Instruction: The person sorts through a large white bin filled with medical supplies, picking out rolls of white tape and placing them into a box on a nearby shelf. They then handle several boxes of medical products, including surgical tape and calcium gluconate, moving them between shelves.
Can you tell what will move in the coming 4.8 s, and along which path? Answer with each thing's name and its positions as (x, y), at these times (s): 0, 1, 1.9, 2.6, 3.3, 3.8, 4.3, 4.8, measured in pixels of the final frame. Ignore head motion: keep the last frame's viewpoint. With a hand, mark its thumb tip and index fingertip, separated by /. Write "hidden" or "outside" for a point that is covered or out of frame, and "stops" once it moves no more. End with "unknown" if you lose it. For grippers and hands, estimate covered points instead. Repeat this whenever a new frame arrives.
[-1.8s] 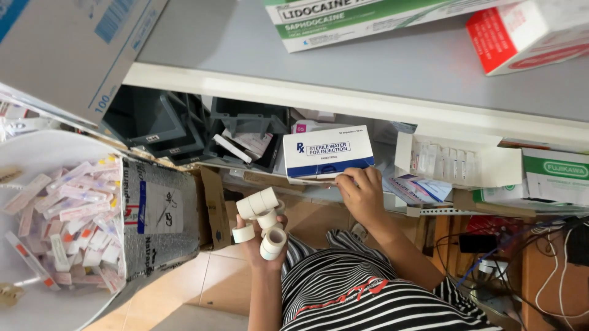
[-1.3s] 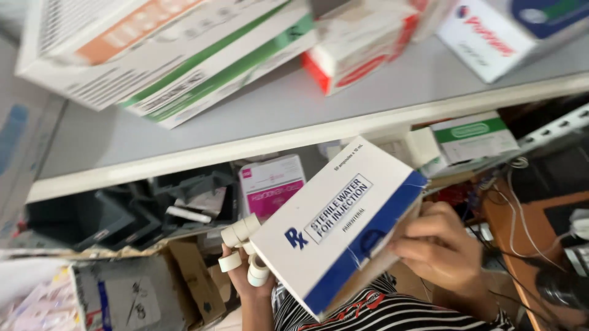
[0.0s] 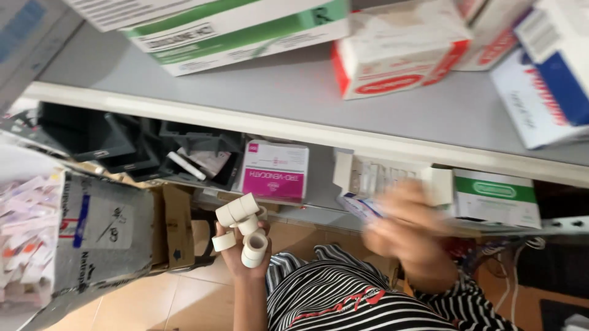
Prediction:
Partners surgical tape box: hidden (265, 111) (251, 164) (259, 173) (202, 181) stops
bunch of white tape rolls: (241, 229) (228, 224) (201, 234) (215, 234) (230, 243) (230, 244) (228, 247) (234, 248)
white tape roll: hidden hidden hidden hidden (224, 222) (213, 230) (238, 180) (206, 185)
left hand: (215, 222)/(243, 202) (206, 221)/(227, 207) (173, 227)/(200, 212) (189, 226)/(219, 214) (204, 228)/(242, 214) (209, 236)/(243, 223) (207, 236)/(240, 226) (220, 234)/(248, 230)
right hand: (366, 226)/(376, 220) (282, 107)/(280, 106) (257, 198)/(256, 192) (294, 183)/(303, 163) (233, 235)/(233, 211) (234, 241)/(231, 219) (254, 189)/(259, 177) (235, 215)/(234, 202)

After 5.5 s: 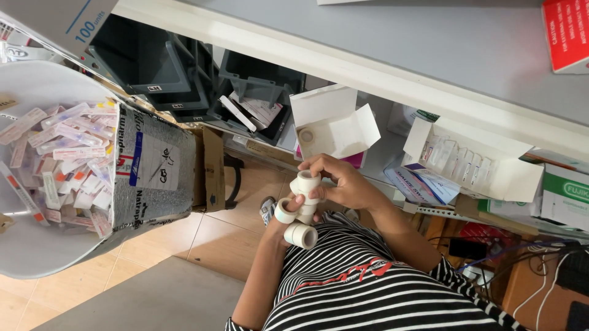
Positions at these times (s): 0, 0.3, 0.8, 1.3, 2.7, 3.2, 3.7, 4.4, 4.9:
white tape roll: (308, 177) (319, 168) (313, 151) (307, 147) stops
white tape roll: hidden hidden hidden (306, 183) (321, 127) stops
white tape roll: hidden hidden hidden hidden hidden hidden (317, 182) (338, 124) (340, 123)
left hand: (301, 196)/(314, 190) (298, 196)/(312, 191) (285, 189)/(303, 189) (293, 185)/(308, 184) (290, 182)/(302, 169) (289, 187)/(300, 175) (296, 184)/(302, 160) (288, 187)/(299, 171) (292, 183)/(303, 170)
right hand: (309, 194)/(313, 179) (322, 168)/(317, 168) (311, 158)/(314, 153) (305, 200)/(293, 179) (320, 160)/(329, 154) (327, 151)/(322, 145) (314, 195)/(309, 175) (339, 130)/(336, 121) (335, 141)/(336, 134)

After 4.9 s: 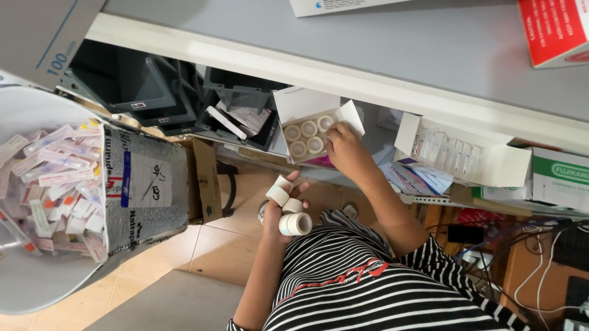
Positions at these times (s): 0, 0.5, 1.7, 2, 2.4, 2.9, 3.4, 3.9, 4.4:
bunch of white tape rolls: (289, 204) (290, 196) (293, 195) (293, 193) (292, 192) (291, 193) (293, 192) (292, 191) (289, 194)
white tape roll: hidden (305, 203) (332, 150) (335, 142) (337, 142) (335, 139) hidden hidden hidden
white tape roll: hidden hidden hidden hidden hidden hidden hidden (322, 151) (331, 124)
left hand: (285, 188)/(296, 174) (280, 182)/(289, 170) (293, 187)/(299, 173) (298, 186)/(301, 173) (296, 185)/(299, 171) (295, 184)/(297, 172) (296, 184)/(300, 169) (300, 187)/(298, 173) (293, 194)/(294, 180)
right hand: (326, 142)/(326, 135) (302, 223)/(294, 197) (334, 157)/(331, 143) (332, 147)/(337, 130) (336, 147)/(336, 134) (343, 142)/(334, 140) (333, 151)/(331, 144) (317, 164)/(322, 144) (329, 133)/(329, 111)

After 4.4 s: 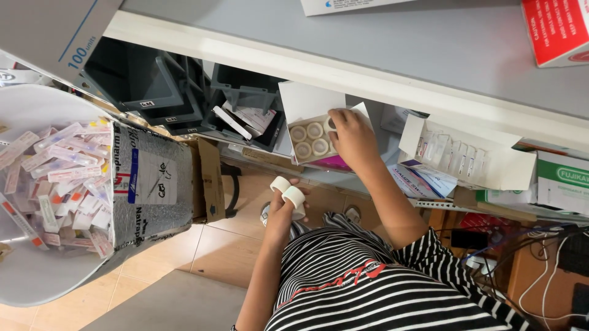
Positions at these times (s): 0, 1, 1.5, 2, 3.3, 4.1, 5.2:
bunch of white tape rolls: (290, 194) (301, 188) (297, 192) (297, 191) (311, 191) hidden hidden
white tape roll: hidden (314, 188) (342, 143) (342, 142) (340, 143) hidden hidden
white tape roll: hidden hidden hidden hidden (313, 189) (313, 128) (314, 128)
white tape roll: hidden hidden hidden hidden hidden (302, 204) (321, 150)
left hand: (294, 193)/(296, 180) (313, 193)/(313, 183) (308, 193)/(311, 185) (309, 195)/(311, 187) (318, 206)/(316, 194) (308, 203)/(311, 190) (293, 190)/(285, 173)
right hand: (331, 133)/(331, 112) (322, 202)/(316, 178) (339, 154)/(341, 135) (338, 153)/(343, 142) (314, 209)/(302, 186) (315, 141)/(314, 121) (315, 160)/(319, 139)

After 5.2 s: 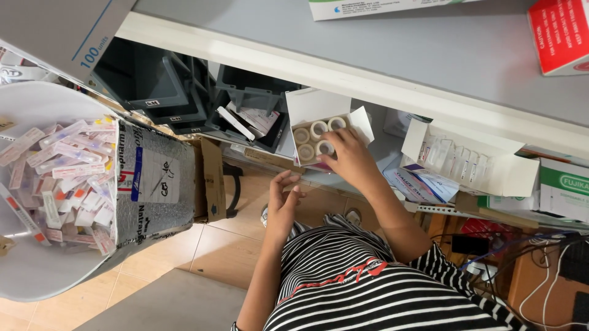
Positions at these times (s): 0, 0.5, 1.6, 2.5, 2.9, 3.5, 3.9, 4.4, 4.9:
Partners surgical tape box: (325, 131) (325, 131) (320, 131) (324, 136) (324, 136) (366, 194) (558, 214) hidden hidden
left hand: (296, 189)/(289, 172) (298, 177)/(292, 162) (307, 142)/(281, 109) (305, 163)/(304, 147) (314, 163)/(303, 145) (302, 231)/(284, 193) (388, 197)/(342, 98) unknown
right hand: (319, 159)/(324, 138) (320, 156)/(325, 140) (341, 156)/(341, 141) (342, 156)/(344, 151) (333, 163)/(347, 134) (379, 215)/(407, 231) (549, 257)/outside outside outside

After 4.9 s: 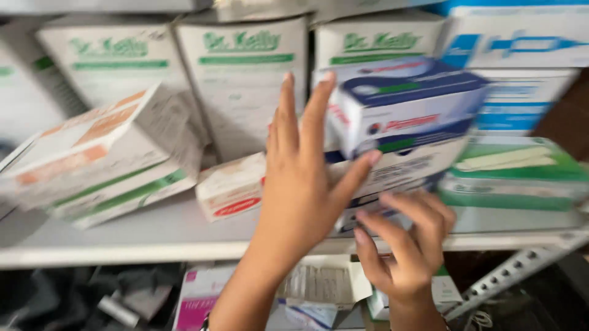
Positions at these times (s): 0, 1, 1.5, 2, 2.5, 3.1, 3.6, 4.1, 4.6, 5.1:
pink and white Tro-Venocath box: (204, 296) (204, 296) (204, 296) (204, 296) (190, 292) (192, 280) (198, 276) (206, 293) (205, 290) (216, 292)
left hand: (377, 157)/(323, 78) outside outside outside outside (191, 321)/(181, 305) (187, 302)/(173, 290) (191, 325)/(191, 310) (218, 307)/(217, 284) (218, 283)/(208, 262)
right hand: (359, 225)/(365, 211) outside outside outside (198, 329)/(192, 315) (219, 307)/(214, 292) (230, 306)/(230, 293) (233, 301)/(236, 289) (247, 314)/(244, 302) (285, 324)/outside

